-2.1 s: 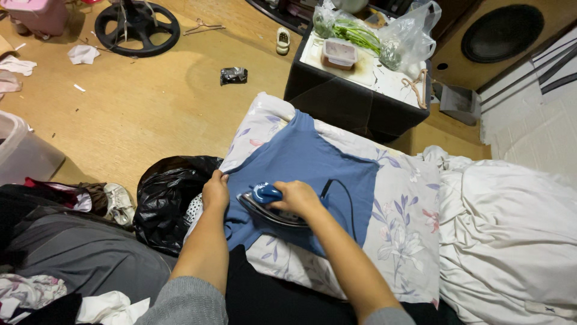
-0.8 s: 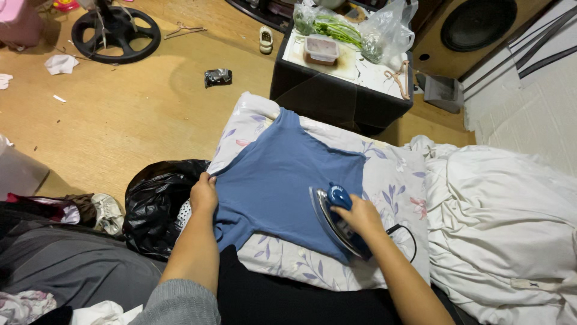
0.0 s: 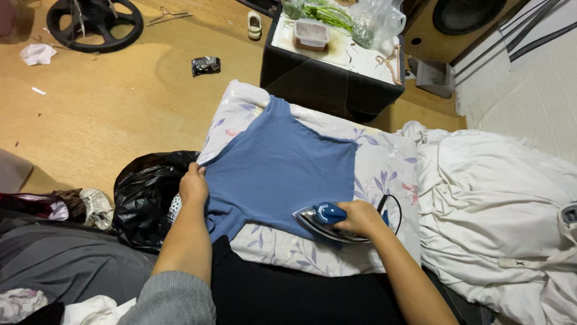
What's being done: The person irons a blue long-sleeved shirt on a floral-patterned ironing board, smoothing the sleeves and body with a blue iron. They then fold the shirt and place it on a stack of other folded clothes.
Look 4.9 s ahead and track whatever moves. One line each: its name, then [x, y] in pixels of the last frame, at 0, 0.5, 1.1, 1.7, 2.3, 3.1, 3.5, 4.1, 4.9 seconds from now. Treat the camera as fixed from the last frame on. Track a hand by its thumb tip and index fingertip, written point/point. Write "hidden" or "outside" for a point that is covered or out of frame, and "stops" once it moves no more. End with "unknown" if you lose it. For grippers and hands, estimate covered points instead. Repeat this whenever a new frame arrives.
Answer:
blue steam iron: [332, 222] [305, 211] [271, 178] [323, 190] [348, 190] [272, 206] [283, 210] [366, 213] [410, 172]
blue long-sleeved shirt: [278, 173] [279, 172] [282, 172] [275, 172] [276, 174] [282, 168] [281, 169] [280, 172] [298, 181]
left hand: [203, 167]/[198, 170] [202, 167]/[197, 170] [202, 167]/[198, 170] [204, 168]/[199, 171] [203, 168]/[198, 171] [203, 167]/[198, 170] [204, 167]/[198, 170] [209, 162]/[203, 165] [265, 189]/[267, 190]
right hand: [333, 224]/[336, 208] [303, 210]/[311, 196] [259, 175]/[273, 166] [318, 189]/[323, 176] [340, 186]/[351, 177] [262, 202]/[269, 193] [276, 209]/[283, 196] [363, 195]/[376, 194] [399, 182]/[412, 178]

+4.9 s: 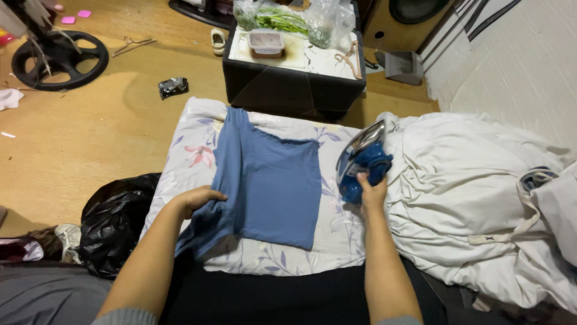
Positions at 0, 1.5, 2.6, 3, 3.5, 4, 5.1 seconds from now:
blue steam iron: [363, 164] [369, 187] stops
blue long-sleeved shirt: [259, 187] [290, 167] [238, 118] [235, 183] [243, 164] [216, 170] [222, 175]
left hand: [225, 198]/[229, 199] [270, 150]/[279, 153] [186, 103]/[157, 82] [170, 214]/[154, 205] [284, 197]/[299, 193] [170, 139]/[174, 135] [198, 237]/[215, 220]
right hand: [359, 175]/[371, 170] [297, 210]/[302, 195] [324, 185]/[324, 183] [312, 216]/[320, 211] [310, 202]/[316, 194] [319, 202]/[317, 196] [330, 196]/[333, 191]

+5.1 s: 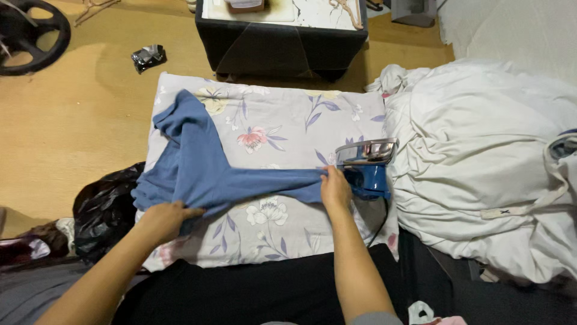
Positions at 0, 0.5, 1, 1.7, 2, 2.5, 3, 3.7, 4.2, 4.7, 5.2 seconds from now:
blue steam iron: [366, 168] [366, 168] [366, 168] [366, 168] [366, 168] [366, 168] [360, 154] [314, 200] [307, 206] [296, 218] [289, 218]
blue long-sleeved shirt: [198, 169] [197, 181] [191, 183] [182, 181] stops
left hand: [184, 234]/[200, 213] [175, 246]/[186, 224] [198, 229]/[211, 222] [281, 228]/[286, 208] [261, 214]/[260, 189] [224, 206]/[216, 174] [242, 223]/[240, 193] [223, 199]/[212, 175] [215, 199]/[206, 175] [201, 196]/[200, 187] [197, 200]/[204, 188]
right hand: [323, 177]/[326, 171] [322, 180]/[322, 165] [297, 220]/[299, 206] [278, 197]/[285, 174] [284, 197]/[296, 174] [326, 202]/[346, 195] [353, 163]/[361, 163] [308, 187]/[327, 176] [297, 193]/[309, 168] [294, 221]/[290, 190] [288, 223]/[281, 192]

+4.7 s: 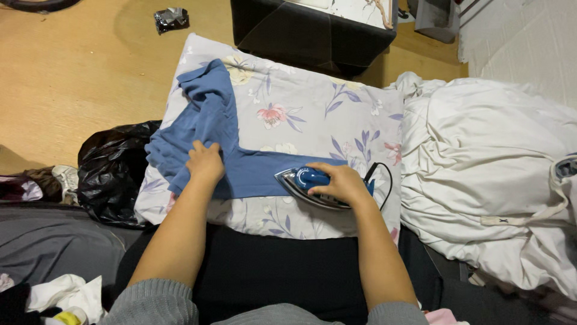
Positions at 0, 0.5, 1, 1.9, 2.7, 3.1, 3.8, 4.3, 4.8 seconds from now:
blue steam iron: [316, 186] [308, 185] [270, 180] [261, 182] [352, 144] [382, 111] [375, 137] stops
blue long-sleeved shirt: [209, 135] [209, 135] [209, 135] [209, 135] [209, 135] [215, 136] [216, 151] [216, 152] [199, 143]
left hand: [217, 158]/[217, 149] [213, 161]/[220, 151] [211, 167]/[220, 150] [207, 172]/[220, 149] [221, 156]/[224, 146] [254, 198]/[254, 173] [270, 164]/[266, 165] [210, 188]/[218, 165] [166, 149]/[151, 136]
right hand: [307, 193]/[308, 163] [302, 194]/[299, 164] [261, 184]/[264, 156] [248, 188]/[251, 158] [359, 136]/[377, 129] [374, 125]/[404, 119] [336, 186]/[352, 182] [271, 146]/[266, 133] [241, 121]/[246, 116]

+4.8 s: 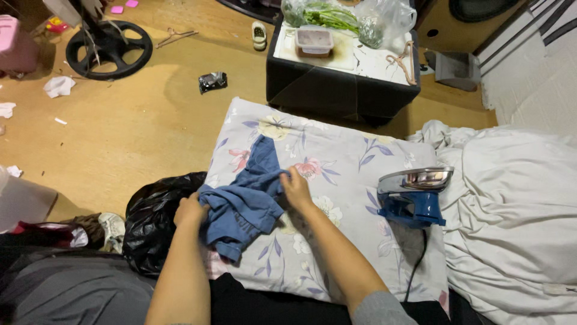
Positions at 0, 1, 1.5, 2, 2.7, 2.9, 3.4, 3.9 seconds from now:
blue long-sleeved shirt: [245, 203] [345, 237] [357, 309] outside outside outside [414, 315] [443, 309]
left hand: [210, 205]/[196, 192] [268, 238]/[278, 225] [259, 324]/[273, 313] outside outside [299, 287]/[320, 309] [315, 260]/[321, 271] [379, 251]/[395, 275]
right hand: [281, 177]/[285, 172] [442, 276]/[445, 258] outside outside outside outside outside outside

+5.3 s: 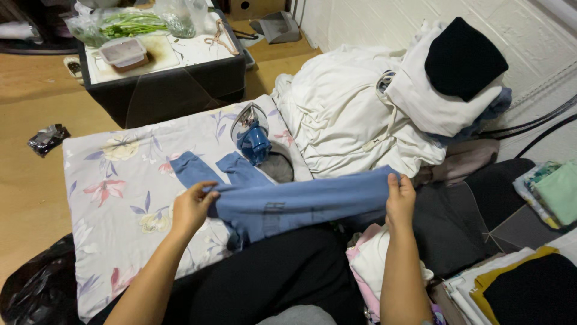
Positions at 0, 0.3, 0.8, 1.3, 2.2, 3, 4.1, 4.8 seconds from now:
blue long-sleeved shirt: [293, 203] [290, 195] [288, 199] [289, 196] [252, 212] [256, 273] [251, 280] [245, 282]
left hand: [218, 193]/[214, 183] [203, 176]/[196, 167] [209, 193]/[204, 181] [206, 188]/[208, 176] [126, 225]/[118, 211] outside/[154, 316] outside outside/[161, 313]
right hand: [393, 172]/[388, 174] [390, 181]/[385, 181] [390, 181]/[386, 180] [388, 180]/[386, 181] [368, 195]/[379, 185] [357, 244]/[367, 234] [207, 224]/[200, 215] [217, 204]/[215, 201]

